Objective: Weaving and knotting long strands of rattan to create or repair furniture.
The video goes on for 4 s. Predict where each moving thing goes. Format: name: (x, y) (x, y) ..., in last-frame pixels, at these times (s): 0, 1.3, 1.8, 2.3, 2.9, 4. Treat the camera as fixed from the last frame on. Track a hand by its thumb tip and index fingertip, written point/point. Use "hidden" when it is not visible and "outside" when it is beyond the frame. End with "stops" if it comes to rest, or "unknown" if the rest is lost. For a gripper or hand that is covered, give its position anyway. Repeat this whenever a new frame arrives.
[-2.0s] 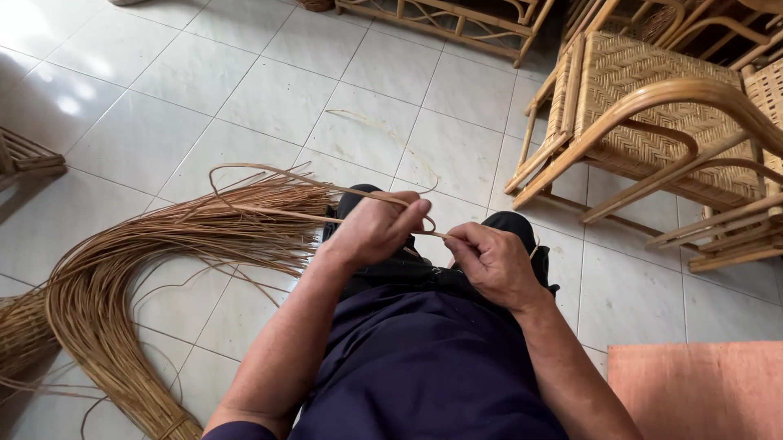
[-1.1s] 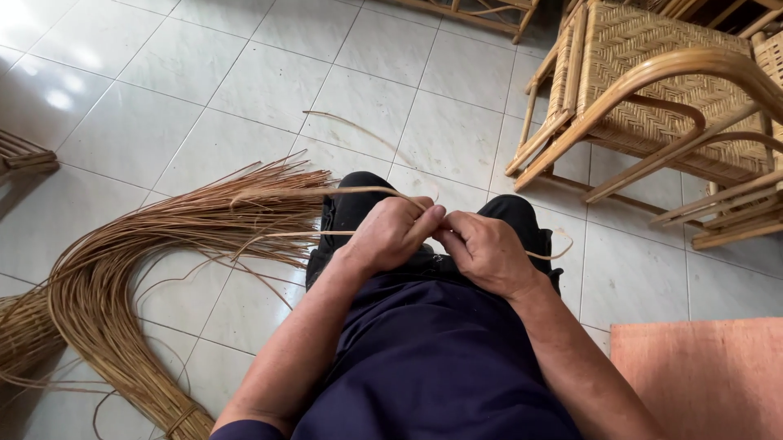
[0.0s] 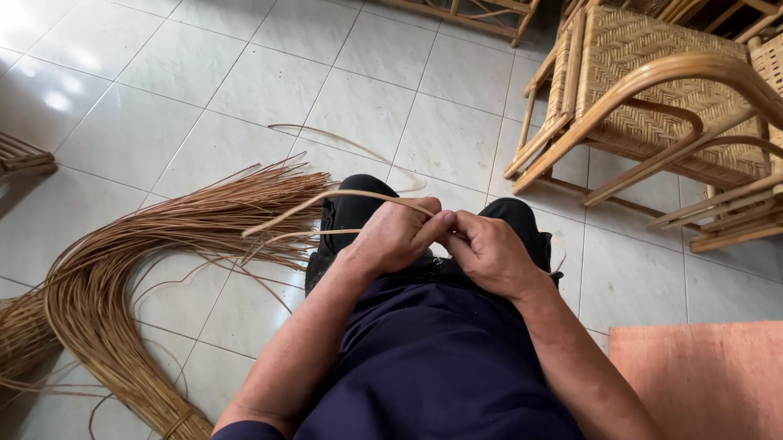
long split rattan strand: (426, 211) (438, 226) (447, 231) (429, 195) (439, 235) (444, 243)
left hand: (450, 218)/(432, 231) (428, 190)/(423, 215) (413, 187)/(406, 208) (447, 209)/(431, 234) (420, 200)/(411, 222) (414, 211)/(405, 235)
right hand: (443, 236)/(444, 242) (453, 235)/(450, 240) (456, 241)/(454, 243) (445, 236)/(448, 247) (460, 246)/(450, 252) (458, 253)/(453, 256)

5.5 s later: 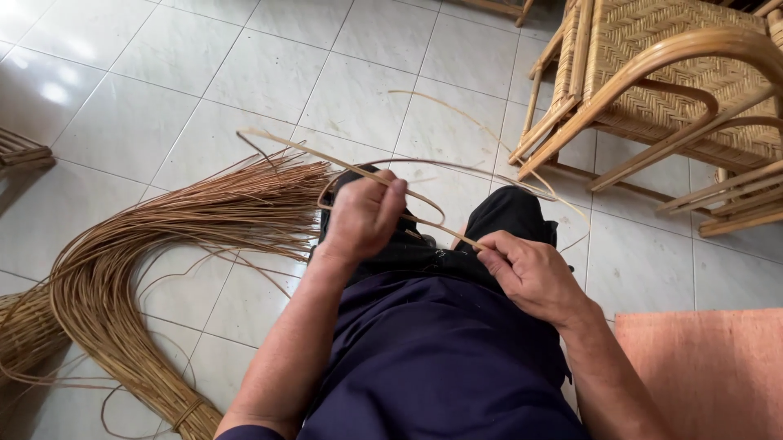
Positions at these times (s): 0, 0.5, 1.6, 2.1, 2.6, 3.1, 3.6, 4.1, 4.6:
long split rattan strand: (450, 232) (487, 233) (525, 161) (497, 200) (420, 213) (398, 203) (423, 235) (433, 239) (425, 222)
left hand: (403, 184)/(404, 205) (417, 250)/(433, 230) (370, 35)/(370, 25) outside (362, 207)/(363, 150) (433, 226)/(415, 232) (414, 222)/(405, 238) (392, 206)/(403, 226) (441, 233)/(421, 244)
right hand: (479, 249)/(477, 254) (517, 233)/(518, 238) (543, 188)/(548, 185) (497, 209)/(497, 196) (432, 219)/(438, 217) (427, 241)/(432, 240) (425, 246)/(423, 243) (447, 250)/(440, 246) (442, 246)/(443, 247)

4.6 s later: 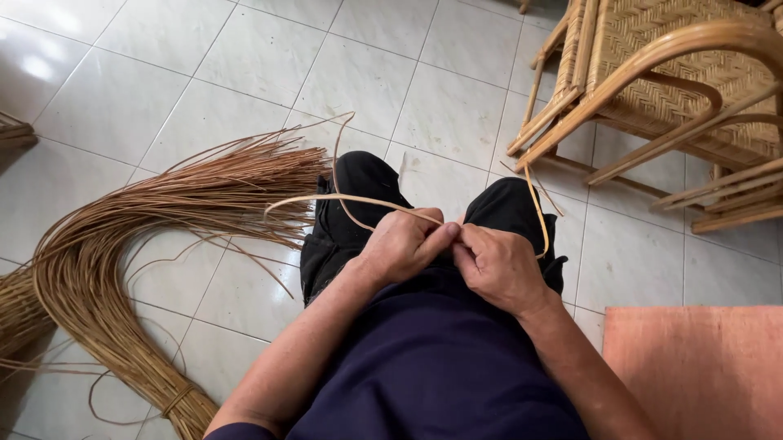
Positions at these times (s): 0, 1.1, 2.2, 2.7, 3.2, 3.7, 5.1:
long split rattan strand: (434, 220) (472, 228) (456, 219) (454, 226) (451, 229) stops
left hand: (451, 231)/(429, 242) (437, 233)/(445, 223) (425, 170)/(427, 202) (448, 208)/(427, 208) (454, 215)/(437, 233) (458, 227)/(431, 228) (411, 190)/(411, 206)
right hand: (450, 244)/(451, 246) (501, 232)/(504, 237) (484, 233)/(475, 229) (465, 243)/(470, 244) (456, 239)/(455, 240) (461, 249)/(462, 248) (467, 250)/(467, 250)

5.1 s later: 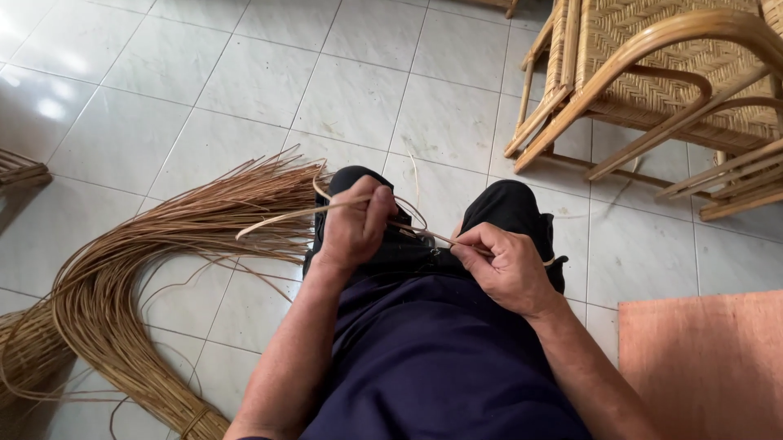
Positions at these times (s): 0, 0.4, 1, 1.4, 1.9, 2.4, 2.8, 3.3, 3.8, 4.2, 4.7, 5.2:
long split rattan strand: (438, 237) (440, 222) (439, 243) (438, 234) (419, 228) (437, 245) (447, 243) (516, 226) (477, 211) (456, 250) (437, 224) (431, 243)
left hand: (395, 197)/(397, 212) (444, 227)/(425, 228) (389, 196)/(397, 214) (438, 226)/(421, 230) (441, 230)/(428, 242) (403, 196)/(415, 218) (421, 244)/(418, 230) (257, 109)/(258, 106) (211, 53)/(185, 19) (232, 71)/(212, 44) (349, 188)/(333, 116) (432, 236)/(420, 236)
right hand: (455, 251)/(456, 250) (444, 248)/(450, 254) (457, 253)/(458, 258) (446, 251)/(449, 258) (444, 248)/(444, 249) (451, 256)/(447, 258) (478, 251)/(476, 255) (571, 253)/(563, 255) (504, 237)/(501, 225) (466, 262)/(468, 261) (439, 235)/(445, 238) (430, 244)/(429, 246)

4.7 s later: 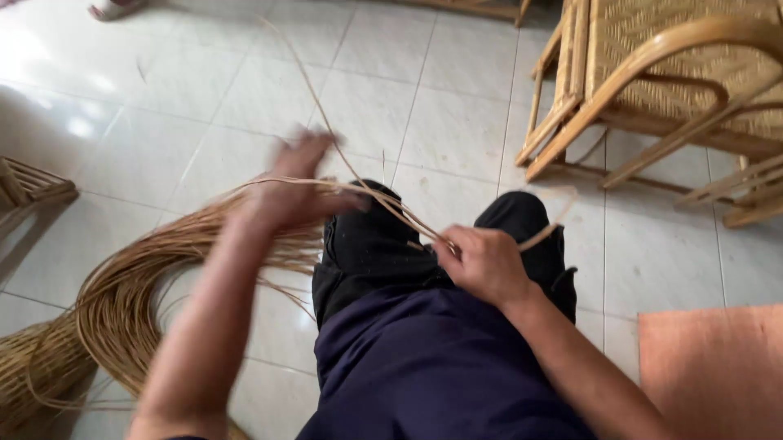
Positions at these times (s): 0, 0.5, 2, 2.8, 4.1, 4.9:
long split rattan strand: (434, 236) (429, 255) (410, 249) (422, 247) (421, 236) (423, 238)
left hand: (347, 203)/(329, 133) (429, 249)/(418, 249) (429, 248)/(420, 263) (426, 246)/(420, 251) (443, 247)/(433, 255) (439, 248)/(431, 248)
right hand: (436, 247)/(443, 250) (428, 256)/(427, 258) (430, 270)/(440, 273) (436, 271)/(436, 275) (445, 268)/(452, 271) (439, 278)/(450, 283)

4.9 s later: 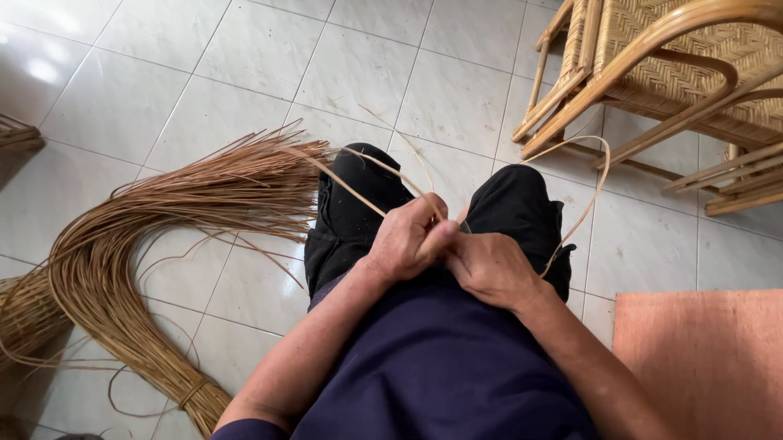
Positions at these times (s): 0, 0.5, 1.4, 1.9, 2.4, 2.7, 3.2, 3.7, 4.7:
long split rattan strand: (434, 210) (456, 255) (455, 238) (457, 248) (459, 240) (450, 235) stops
left hand: (452, 222)/(442, 221) (449, 238)/(431, 253) (452, 225)/(436, 241) (448, 228)/(425, 250) (436, 219)/(412, 230) (444, 226)/(418, 232) (445, 232)/(426, 254) (413, 215)/(399, 236) (437, 220)/(420, 236)
right hand: (446, 253)/(456, 258) (477, 262)/(490, 268) (472, 251)/(468, 262) (476, 256)/(470, 267) (482, 257)/(479, 250) (461, 245)/(459, 246) (455, 252)/(451, 259) (484, 257)/(477, 267) (464, 247)/(460, 250)

